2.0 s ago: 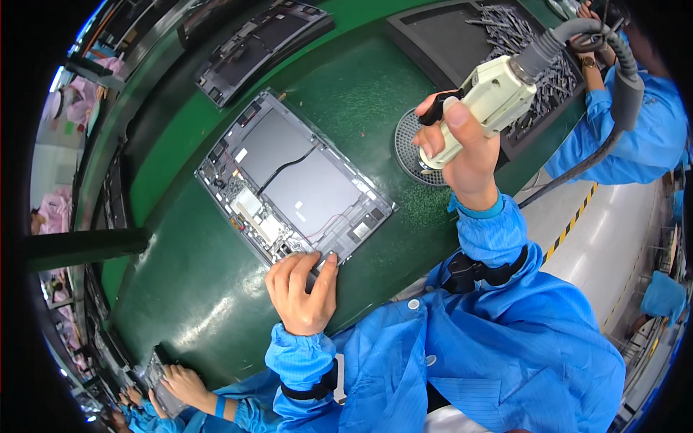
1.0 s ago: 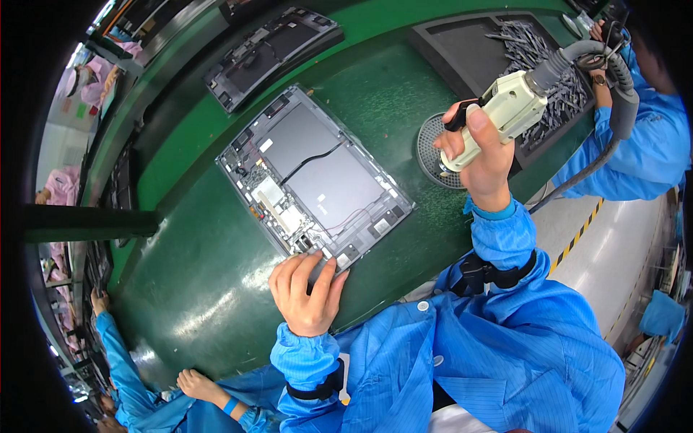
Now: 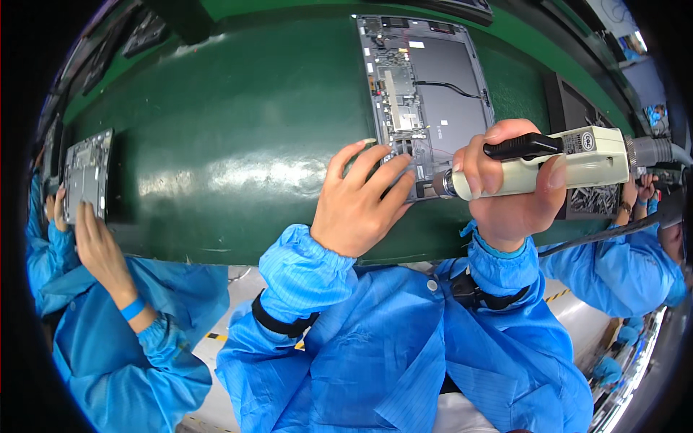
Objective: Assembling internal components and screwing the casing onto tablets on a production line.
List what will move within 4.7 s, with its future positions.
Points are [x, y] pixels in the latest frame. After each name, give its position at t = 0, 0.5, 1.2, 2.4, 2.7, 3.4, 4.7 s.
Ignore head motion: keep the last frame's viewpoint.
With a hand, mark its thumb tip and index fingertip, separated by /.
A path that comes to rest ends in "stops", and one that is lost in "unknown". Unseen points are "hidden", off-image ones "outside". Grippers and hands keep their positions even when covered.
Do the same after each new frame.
cream electric screwdriver: [547, 162] [496, 201] [577, 94] [589, 115] stops
open gray tablet chassis: [424, 103] [420, 99] [436, 106] [428, 112] [410, 4] outside outside
open gray tablet chassis: [455, 6] [455, 6] [455, 6] outside outside [419, 127] [449, 121]
small black module: hidden hidden hidden hidden hidden [419, 142] [414, 210]
left hand: [399, 206]/[410, 177] [405, 207]/[411, 176] [399, 207]/[412, 195] outside outside [441, 268]/[445, 244] [415, 213]/[408, 182]
right hand: [566, 174]/[489, 132] [530, 214]/[460, 167] [557, 108]/[555, 90] [457, 188]/[454, 161] [448, 37]/[433, 33] [471, 123]/[468, 88] [436, 223]/[426, 194]

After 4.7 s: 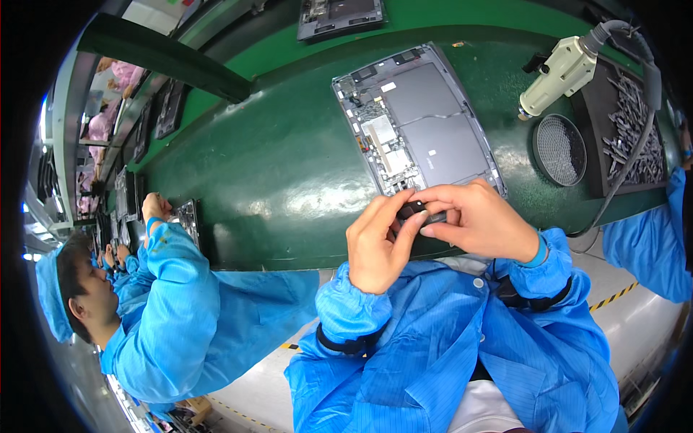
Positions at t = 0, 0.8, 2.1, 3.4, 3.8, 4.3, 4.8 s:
cream electric screwdriver: [558, 76] [558, 76] [558, 76] [590, 125] [587, 128] [565, 146] [508, 139]
open gray tablet chassis: [417, 130] [417, 130] [426, 138] [447, 119] [448, 120] [418, 114] [403, 121]
small black module: [420, 214] [409, 210] [405, 212] hidden hidden hidden hidden
left hand: [419, 217]/[408, 192] [416, 215]/[408, 192] [420, 224]/[421, 210] [400, 209]/[405, 192] [404, 206]/[416, 192] [415, 201]/[422, 185] [420, 205]/[426, 189]
right hand: [434, 224]/[422, 199] [461, 164]/[465, 158] [513, 151]/[518, 131] [550, 120]/[548, 96] [544, 124]/[544, 111] [535, 139]/[504, 112] [461, 144]/[452, 128]

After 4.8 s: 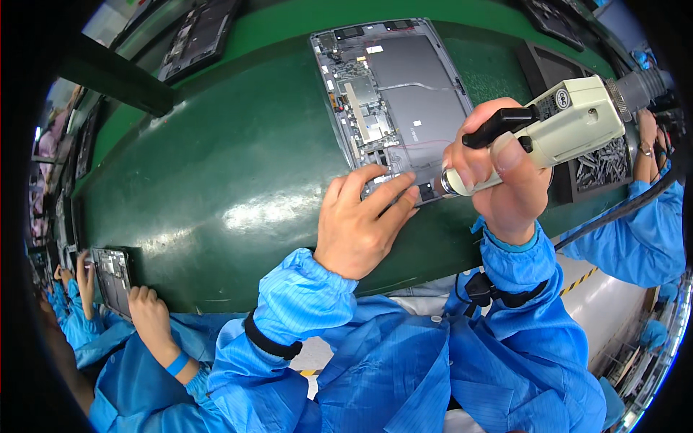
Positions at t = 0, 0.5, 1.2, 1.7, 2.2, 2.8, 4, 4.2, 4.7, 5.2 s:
cream electric screwdriver: [547, 132] [588, 147] [592, 132] [587, 133] [557, 135] [516, 147] [567, 93] stops
open gray tablet chassis: [392, 108] [413, 102] [404, 111] [409, 109] [389, 106] [354, 121] [428, 106] [414, 110] [341, 72] outside
left hand: [403, 212]/[413, 193] [401, 213]/[412, 196] [383, 213]/[396, 194] [386, 212]/[396, 191] [396, 214]/[395, 183] [402, 213]/[402, 184] [391, 213]/[385, 175] [387, 211]/[362, 160] [299, 115]/[290, 100] [379, 140]/[372, 138]
right hand: [494, 135]/[464, 117] [560, 142]/[517, 105] [562, 119]/[555, 120] [553, 120]/[548, 105] [540, 137]/[477, 105] [447, 167]/[437, 133] [483, 192]/[502, 159] [459, 191]/[485, 150] [454, 108]/[447, 112] [361, 17]/[371, 13]

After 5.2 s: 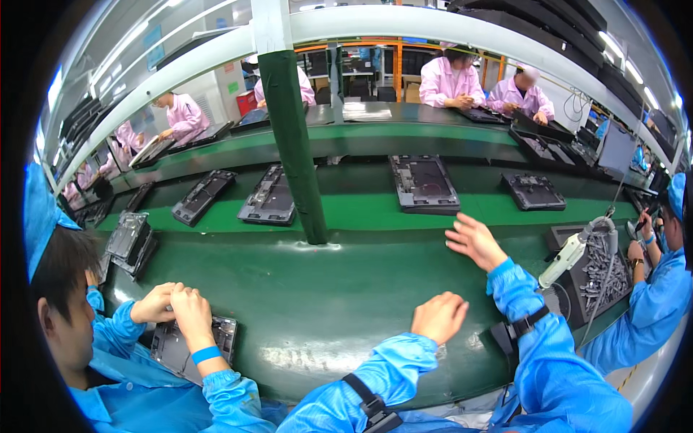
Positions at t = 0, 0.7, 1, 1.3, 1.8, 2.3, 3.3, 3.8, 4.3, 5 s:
open gray tablet chassis: [533, 191] [533, 191] [533, 191] [533, 191] [533, 191] [533, 191] [533, 191] [533, 191] [533, 191] [495, 189]
left hand: [465, 304]/[459, 304] [487, 309]/[485, 308] [493, 302]/[486, 304] [497, 300]/[490, 302] [494, 300]/[487, 303] [486, 281]/[476, 287] [470, 273]/[471, 263] [466, 269]/[468, 258] [459, 218]/[455, 216] [473, 195]/[456, 196]
right hand: [458, 223]/[458, 217] [448, 267]/[444, 262] [453, 262]/[448, 256] [461, 260]/[455, 249] [459, 263]/[457, 259] [470, 262]/[466, 263] [476, 271]/[473, 257] [480, 268]/[476, 257] [498, 247]/[495, 247] [497, 245]/[492, 243]

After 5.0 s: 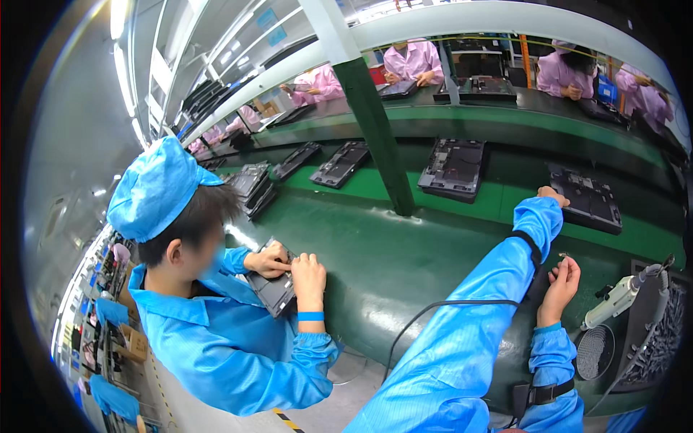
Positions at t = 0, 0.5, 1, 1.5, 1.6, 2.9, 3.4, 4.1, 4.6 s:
open gray tablet chassis: [585, 198] [531, 258] [519, 286] [519, 286] [519, 286] [519, 286] [519, 286] [519, 286] [521, 292]
small black module: hidden hidden [523, 293] [527, 302] [526, 309] [472, 321] [469, 325] [484, 327] hidden
left hand: [564, 200]/[549, 198] [549, 303]/[544, 305] [486, 284]/[480, 280] [490, 289]/[487, 285] [496, 304]/[497, 296] [479, 331]/[482, 318] [477, 332]/[479, 320] [492, 328]/[496, 322] [479, 341]/[493, 331]
right hand: [564, 261]/[562, 258] [551, 284]/[557, 262] [548, 298]/[552, 287] [525, 303]/[529, 290] [525, 305]/[526, 293] [520, 316]/[528, 309] [495, 337]/[496, 331] [511, 342]/[511, 334] [606, 297]/[616, 283]

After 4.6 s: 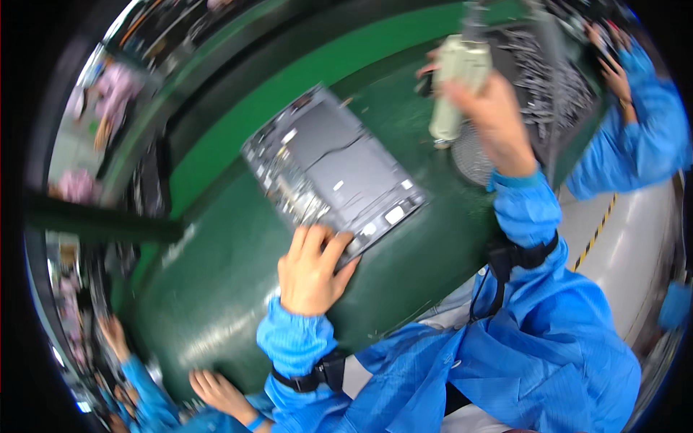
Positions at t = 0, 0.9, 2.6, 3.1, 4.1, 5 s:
cream electric screwdriver: [458, 87] [502, 85] [397, 164] [470, 118] [527, 106] [365, 182]
right hand: [439, 86]/[437, 62] [479, 70]/[468, 81] [384, 157]/[356, 170] [450, 117]/[409, 117] [508, 86]/[491, 96] [358, 167]/[326, 179]

